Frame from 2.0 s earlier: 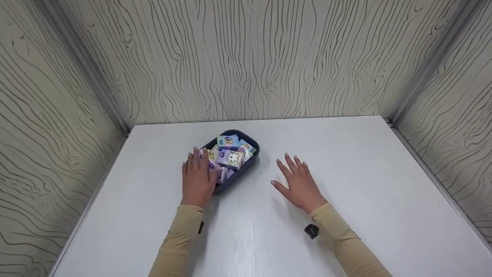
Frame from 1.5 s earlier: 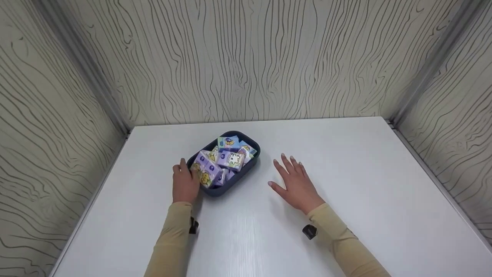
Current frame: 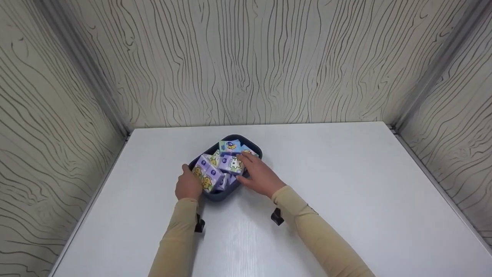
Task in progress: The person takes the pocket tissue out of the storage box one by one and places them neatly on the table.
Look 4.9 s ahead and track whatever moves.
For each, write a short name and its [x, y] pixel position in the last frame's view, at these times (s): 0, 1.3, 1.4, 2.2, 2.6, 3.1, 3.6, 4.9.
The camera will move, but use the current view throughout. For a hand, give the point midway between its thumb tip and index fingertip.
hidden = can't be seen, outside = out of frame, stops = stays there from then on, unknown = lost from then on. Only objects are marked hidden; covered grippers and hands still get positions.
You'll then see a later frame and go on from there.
purple tissue pack with white cartoon animal: [231, 164] [248, 163] [252, 163] [283, 178] [284, 183] [283, 184] [280, 174] [278, 164]
right hand: [244, 173] [259, 176] [263, 176] [291, 189] [290, 194] [290, 196] [284, 184] [283, 174]

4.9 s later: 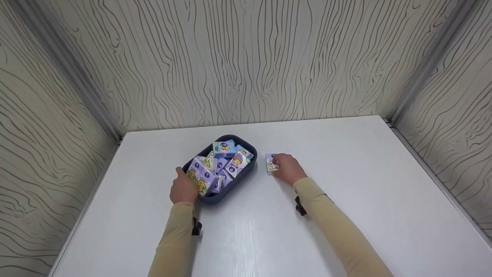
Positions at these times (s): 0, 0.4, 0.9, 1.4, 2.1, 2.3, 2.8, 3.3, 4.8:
purple tissue pack with cartoon girl and yellow chick: [237, 164] [237, 164] [237, 164] [236, 164] [234, 165] [234, 165] [237, 159] [258, 155] [293, 169]
right hand: [279, 174] [280, 171] [269, 163] [250, 166] [244, 166] [244, 165] [249, 158] [270, 156] [302, 181]

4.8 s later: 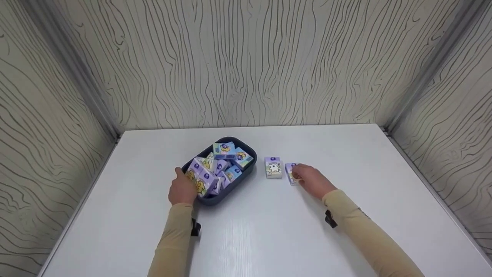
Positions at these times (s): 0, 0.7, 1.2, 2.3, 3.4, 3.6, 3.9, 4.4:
purple tissue pack with yellow chick and cartoon girl: [204, 182] [204, 182] [204, 182] [204, 182] [204, 184] [207, 183] [218, 173] [274, 155]
right hand: [301, 185] [293, 175] [292, 175] [225, 182] [215, 182] [219, 179] [233, 172] [286, 159]

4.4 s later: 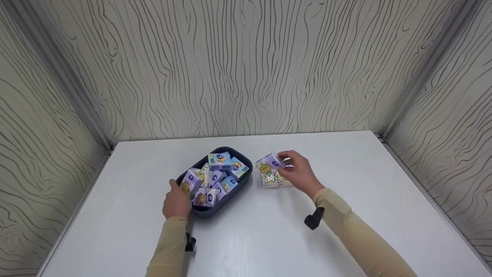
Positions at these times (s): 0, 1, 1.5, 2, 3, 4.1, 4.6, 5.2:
purple tissue pack with yellow chick and cartoon girl: [270, 165] [309, 181] [305, 177] [300, 174] stops
blue tissue pack: [219, 160] [219, 160] [219, 160] [219, 160] [219, 160] [217, 161] [219, 164] [246, 155]
right hand: [282, 169] [316, 191] [312, 188] [305, 184] [298, 179] [225, 170] [228, 172] [253, 163]

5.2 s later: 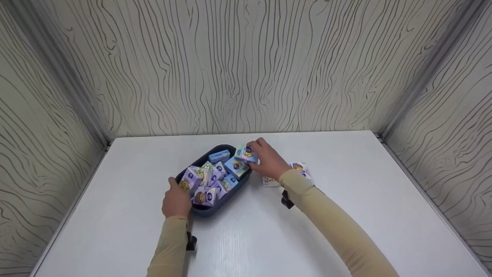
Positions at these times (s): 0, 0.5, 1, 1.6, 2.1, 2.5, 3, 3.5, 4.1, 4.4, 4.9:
blue tissue pack: [247, 154] [305, 153] [319, 167] [311, 168] stops
purple tissue pack with cartoon girl: [205, 196] [205, 196] [205, 196] [205, 196] [205, 196] [205, 196] [205, 196] [203, 196] [205, 192] [209, 185] [250, 162]
right hand: [254, 162] [311, 161] [325, 174] [317, 174] [313, 173] [271, 169] [218, 196] [211, 206] [213, 203] [217, 196] [256, 170]

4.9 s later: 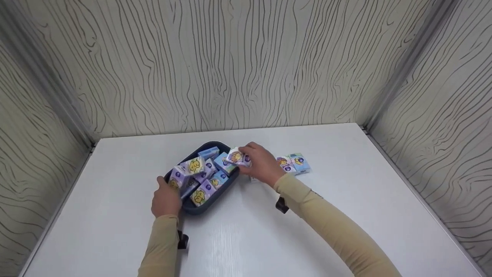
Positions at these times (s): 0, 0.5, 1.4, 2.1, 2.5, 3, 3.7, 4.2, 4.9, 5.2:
purple tissue pack with cartoon girl: [239, 158] [288, 151] [315, 158] [308, 160] [307, 160] [311, 162] stops
purple tissue pack with yellow chick: [203, 194] [203, 194] [203, 194] [203, 194] [203, 194] [203, 194] [197, 196] [194, 196] [215, 179] [242, 175]
right hand: [245, 166] [292, 159] [321, 164] [314, 167] [312, 166] [261, 163] [207, 195] [205, 198] [223, 178] [250, 177]

